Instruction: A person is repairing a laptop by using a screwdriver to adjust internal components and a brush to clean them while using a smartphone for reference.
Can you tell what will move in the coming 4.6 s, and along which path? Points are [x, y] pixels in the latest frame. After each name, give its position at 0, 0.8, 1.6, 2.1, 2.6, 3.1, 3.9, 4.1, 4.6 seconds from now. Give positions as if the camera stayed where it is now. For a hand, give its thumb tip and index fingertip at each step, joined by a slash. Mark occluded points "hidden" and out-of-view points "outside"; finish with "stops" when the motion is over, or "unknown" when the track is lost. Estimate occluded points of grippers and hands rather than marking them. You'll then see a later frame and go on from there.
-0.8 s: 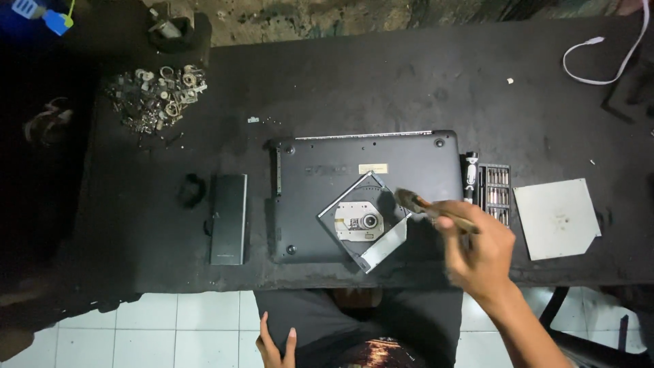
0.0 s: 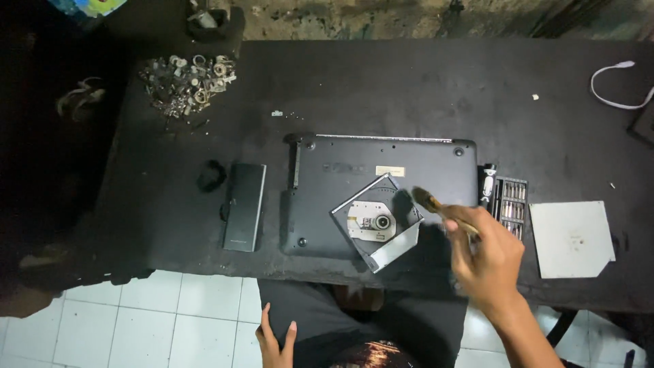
wooden-handled paintbrush: [450, 214] [429, 226] [437, 194] [450, 195] [561, 241] [534, 231] [518, 188] stops
right hand: [454, 218]/[449, 212] [434, 225]/[423, 225] [433, 193]/[430, 189] [468, 191]/[455, 197] [567, 264]/[576, 262] [536, 249]/[550, 256] [517, 207]/[526, 206] [514, 205]/[515, 200] [507, 197]/[515, 191]

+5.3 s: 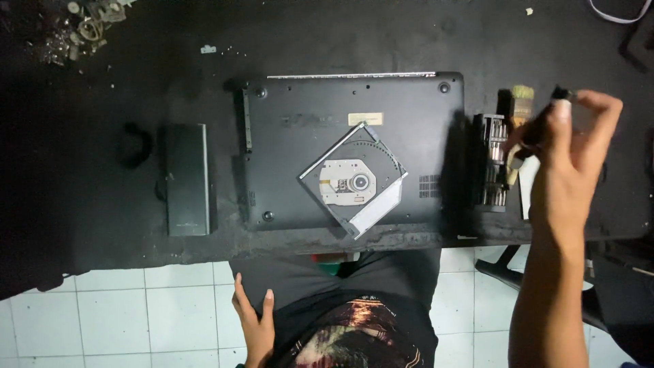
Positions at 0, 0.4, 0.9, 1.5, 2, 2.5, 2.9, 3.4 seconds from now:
black and white screwdriver: [538, 127] [403, 178] [376, 170] [371, 168] [370, 166] [367, 173] [368, 174] [445, 237]
right hand: [557, 105]/[570, 103] [387, 201]/[365, 184] [355, 190]/[357, 180] [351, 185]/[354, 177] [349, 183]/[352, 175] [357, 186]/[348, 176] [363, 190]/[348, 180] [450, 249]/[487, 193]

